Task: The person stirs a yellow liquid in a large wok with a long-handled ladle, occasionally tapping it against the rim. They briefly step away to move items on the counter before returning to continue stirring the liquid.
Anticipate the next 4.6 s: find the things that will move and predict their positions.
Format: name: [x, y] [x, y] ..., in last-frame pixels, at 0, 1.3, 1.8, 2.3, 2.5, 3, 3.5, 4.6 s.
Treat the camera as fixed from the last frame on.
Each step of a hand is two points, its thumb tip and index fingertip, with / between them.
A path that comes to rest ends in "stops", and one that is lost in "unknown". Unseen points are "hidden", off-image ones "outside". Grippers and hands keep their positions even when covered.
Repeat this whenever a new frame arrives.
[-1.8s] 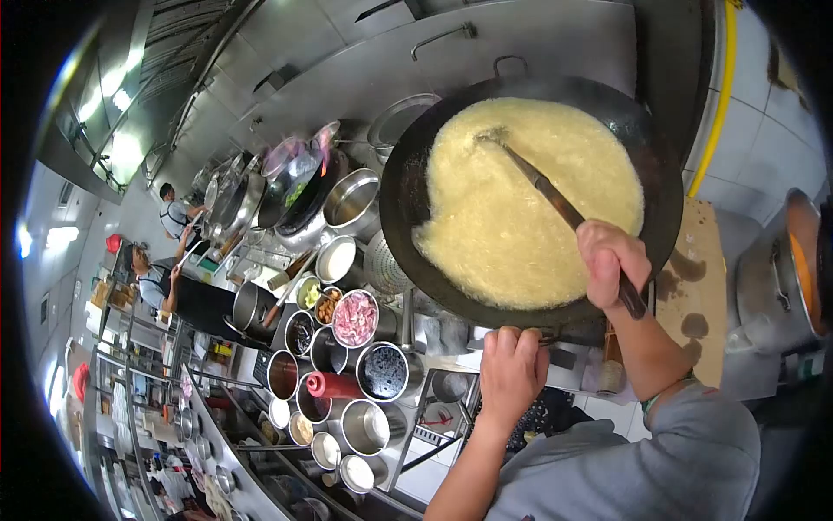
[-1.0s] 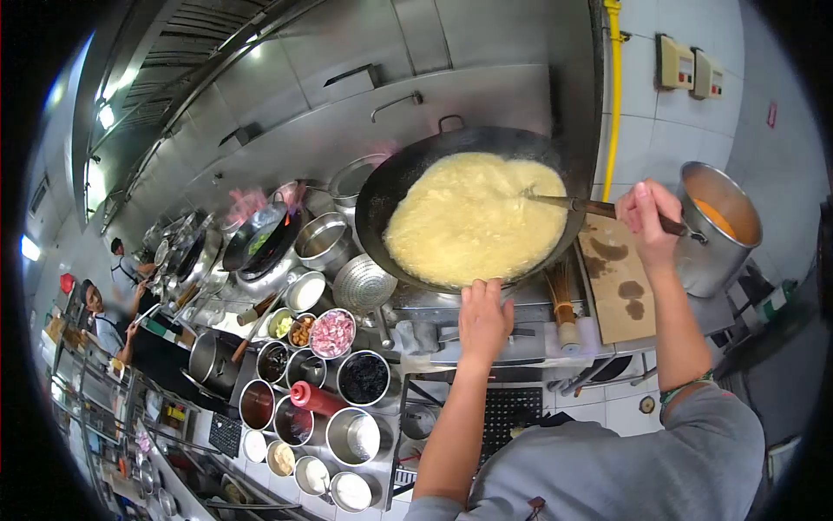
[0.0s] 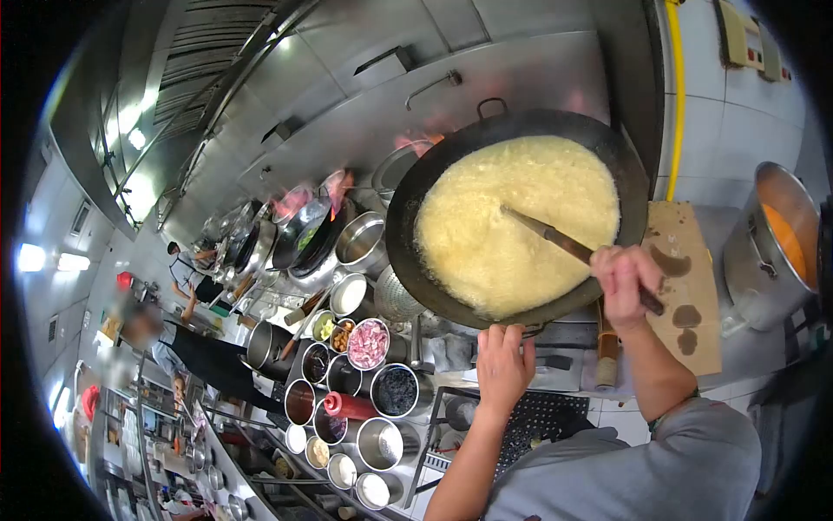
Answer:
long wooden-handled metal ladle: [573, 247] [668, 247] [605, 219] [540, 213] [542, 217] [617, 216] [675, 209] [531, 235]
left hand: [529, 341]/[521, 329] [526, 354]/[517, 339] [525, 339]/[519, 326] [523, 333]/[519, 326] [525, 337]/[519, 328] [526, 357]/[516, 338] [526, 358]/[516, 340] [522, 338]/[518, 329]
right hand: [623, 259]/[613, 276] [788, 105]/[788, 153] [694, 177]/[684, 203] [599, 234]/[591, 247] [581, 240]/[582, 252] [646, 205]/[646, 229] [754, 48]/[765, 99] [566, 268]/[568, 278]

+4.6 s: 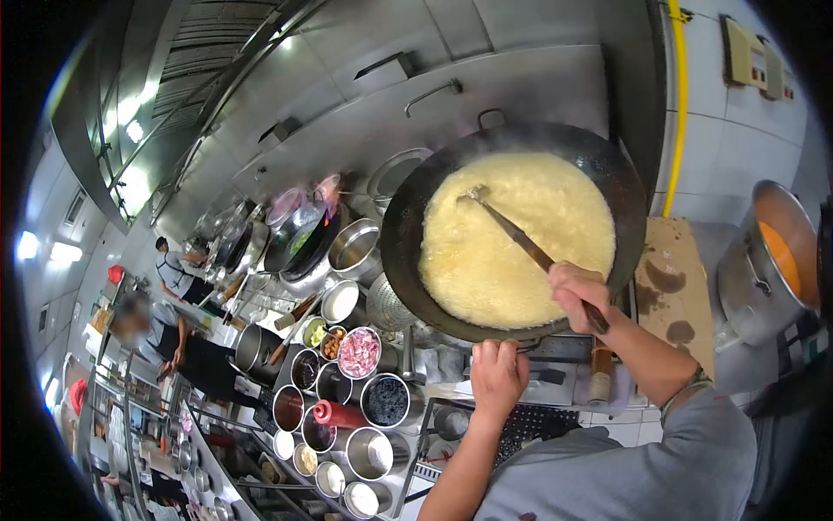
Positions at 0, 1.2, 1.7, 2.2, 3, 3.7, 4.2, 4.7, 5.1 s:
long wooden-handled metal ladle: [532, 251] [658, 208] [604, 227] [525, 246] [654, 258] [638, 233] [546, 238] [600, 252] [666, 295]
left hand: [518, 353]/[514, 344] [519, 368]/[512, 352] [519, 355]/[515, 342] [521, 357]/[514, 346] [520, 376]/[510, 356] [523, 358]/[514, 346] [522, 355]/[515, 344] [523, 366]/[514, 350] [521, 376]/[512, 356]
right hand: [567, 285]/[568, 296] [735, 41]/[748, 83] [686, 199]/[670, 223] [548, 277]/[551, 289] [738, 138]/[737, 187] [724, 179]/[711, 210] [574, 269]/[576, 282] [628, 253]/[623, 273] [724, 235]/[712, 276]

